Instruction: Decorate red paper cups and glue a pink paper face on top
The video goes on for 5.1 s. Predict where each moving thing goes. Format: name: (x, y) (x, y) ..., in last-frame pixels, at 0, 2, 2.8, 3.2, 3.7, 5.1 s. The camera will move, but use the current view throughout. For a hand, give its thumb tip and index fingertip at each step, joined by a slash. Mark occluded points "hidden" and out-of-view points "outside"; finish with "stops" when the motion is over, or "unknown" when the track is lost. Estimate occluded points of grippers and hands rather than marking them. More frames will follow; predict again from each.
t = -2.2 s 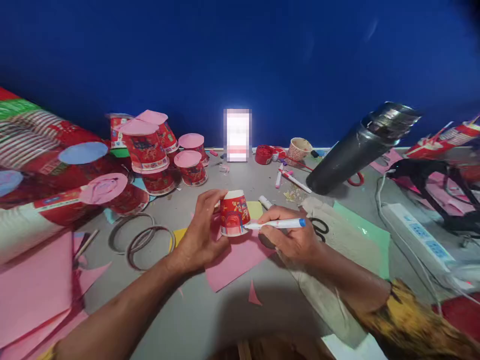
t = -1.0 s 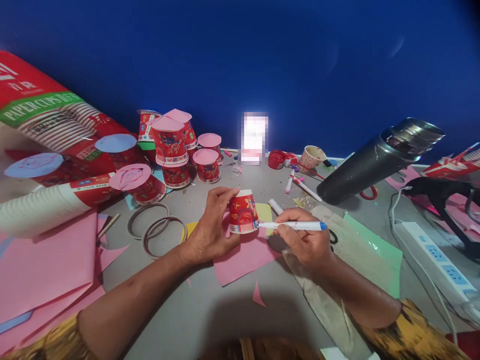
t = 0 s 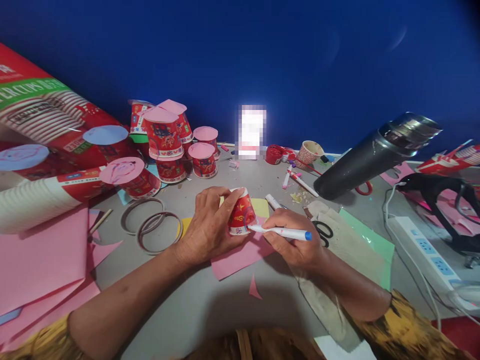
red patterned paper cup: (241, 212) (230, 191) (232, 193) (238, 195) (240, 200) (246, 209)
white marker with blue end: (281, 232) (259, 202) (279, 191) (278, 194) (278, 192) (288, 196)
left hand: (248, 228)/(245, 190) (226, 207)/(215, 173) (228, 209)/(219, 175) (230, 211)/(226, 177) (235, 217)/(230, 180) (249, 238)/(243, 192)
right hand: (266, 232)/(261, 232) (257, 223)/(255, 214) (286, 196)/(281, 191) (287, 197)/(285, 196) (286, 194)/(283, 194) (261, 250)/(271, 177)

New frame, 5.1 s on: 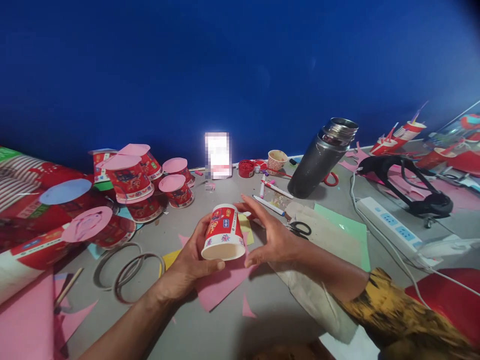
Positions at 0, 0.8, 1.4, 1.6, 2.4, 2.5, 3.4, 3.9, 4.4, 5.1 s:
red patterned paper cup: (223, 231) (230, 242) (222, 229) (219, 226) (218, 232) (219, 232) stops
white marker with red patterned tip: (279, 190) (279, 190) (270, 186) (270, 188) (262, 221) (260, 228) (260, 230) (257, 230) (261, 222) (262, 227)
left hand: (227, 261)/(220, 214) (223, 262)/(226, 218) (220, 250)/(210, 211) (218, 248)/(209, 208) (220, 252)/(213, 214) (219, 252)/(215, 214) (220, 252)/(216, 214) (219, 253)/(216, 215) (219, 253)/(215, 215) (222, 251)/(214, 215)
right hand: (240, 269)/(241, 195) (235, 278)/(226, 215) (279, 193)/(275, 189) (275, 190)/(271, 184) (255, 225)/(245, 223) (250, 230)/(242, 230) (253, 231)/(247, 233) (248, 233)/(243, 236) (255, 223)/(251, 228) (253, 231)/(248, 231)

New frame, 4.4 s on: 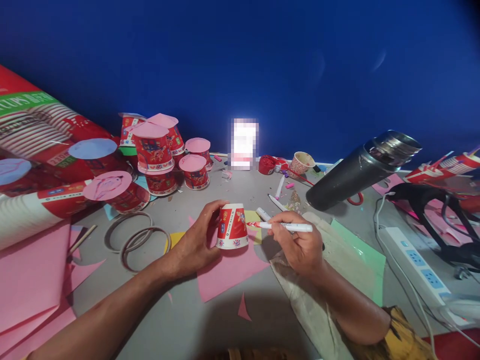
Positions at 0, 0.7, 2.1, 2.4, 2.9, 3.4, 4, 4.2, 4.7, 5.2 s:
red patterned paper cup: (233, 226) (233, 226) (234, 224) (234, 223) (236, 224) (237, 226) (239, 228) (241, 230) (230, 218) (242, 224)
white marker with red patterned tip: (281, 226) (285, 232) (293, 236) (293, 219) (300, 236) (300, 247) (306, 237) (305, 232) (292, 229) (289, 246)
left hand: (226, 245)/(230, 205) (230, 243)/(228, 205) (234, 239)/(221, 201) (234, 237)/(218, 200) (235, 239)/(223, 203) (234, 239)/(225, 206) (234, 240)/(228, 208) (236, 241)/(231, 210) (234, 238)/(214, 204) (242, 258)/(227, 203)
right hand: (273, 226)/(267, 230) (270, 233)/(265, 233) (271, 231)/(267, 234) (278, 218)/(274, 219) (274, 230)/(269, 233) (273, 240)/(267, 241) (280, 230)/(275, 233) (278, 226)/(273, 230) (269, 230)/(269, 226) (268, 239)/(261, 239)

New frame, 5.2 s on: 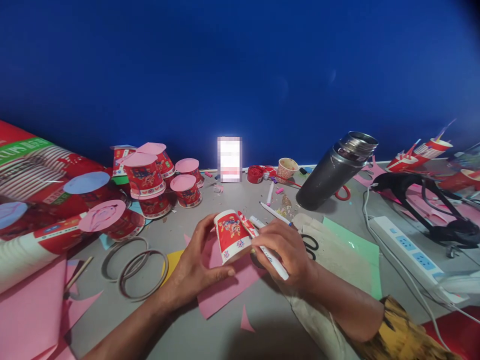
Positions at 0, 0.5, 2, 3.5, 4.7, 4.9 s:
white marker with red patterned tip: (264, 247) (275, 238) (274, 240) (274, 239) (271, 244) (264, 257)
left hand: (236, 268)/(218, 217) (218, 251)/(214, 212) (225, 252)/(216, 214) stops
right hand: (257, 245)/(249, 246) (265, 241)/(257, 242) (263, 239)/(259, 244) (264, 238)/(262, 243) (256, 247)/(252, 249) (250, 256)/(247, 257)

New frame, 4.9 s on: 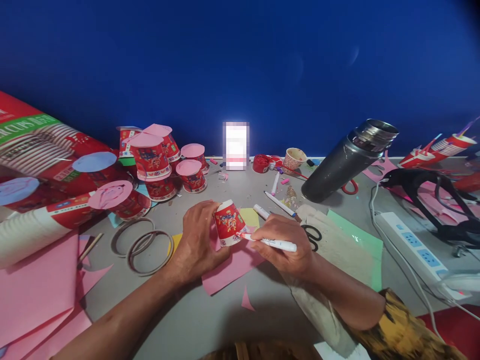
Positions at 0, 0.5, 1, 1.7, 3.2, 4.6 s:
red patterned paper cup: (229, 223) (229, 224) (232, 217) (232, 223) (237, 227) (238, 228)
white marker with red patterned tip: (269, 242) (268, 240) (276, 218) (261, 232) (275, 224) (283, 226)
left hand: (228, 239)/(224, 207) (230, 237)/(224, 207) (228, 236)/(217, 202) (236, 247)/(222, 201) (232, 238)/(229, 206) (235, 239)/(226, 205)
right hand: (254, 240)/(252, 241) (251, 243)/(248, 245) (266, 222)/(258, 217) (255, 235)/(245, 236) (263, 224)/(258, 222) (269, 226)/(263, 223)

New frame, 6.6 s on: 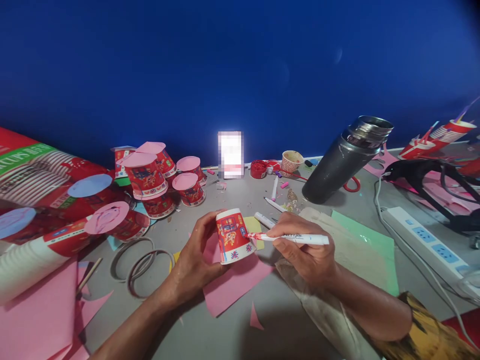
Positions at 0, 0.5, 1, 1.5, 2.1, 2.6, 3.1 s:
red patterned paper cup: (234, 236) (231, 233) (232, 233) (234, 236) (235, 238) (238, 241) (242, 245)
white marker with red patterned tip: (289, 238) (291, 237) (290, 237) (286, 243) (289, 226) (291, 226) (289, 230)
left hand: (237, 257)/(223, 215) (237, 255)/(218, 214) (239, 254)/(219, 215) (238, 253)/(221, 214) (238, 254)/(221, 216) (241, 259)/(225, 217) (245, 264)/(229, 221)
right hand: (274, 239)/(265, 240) (274, 239)/(268, 239) (275, 239)/(267, 239) (270, 249)/(261, 244) (275, 229)/(269, 228) (277, 228)/(270, 228) (274, 232)/(268, 231)

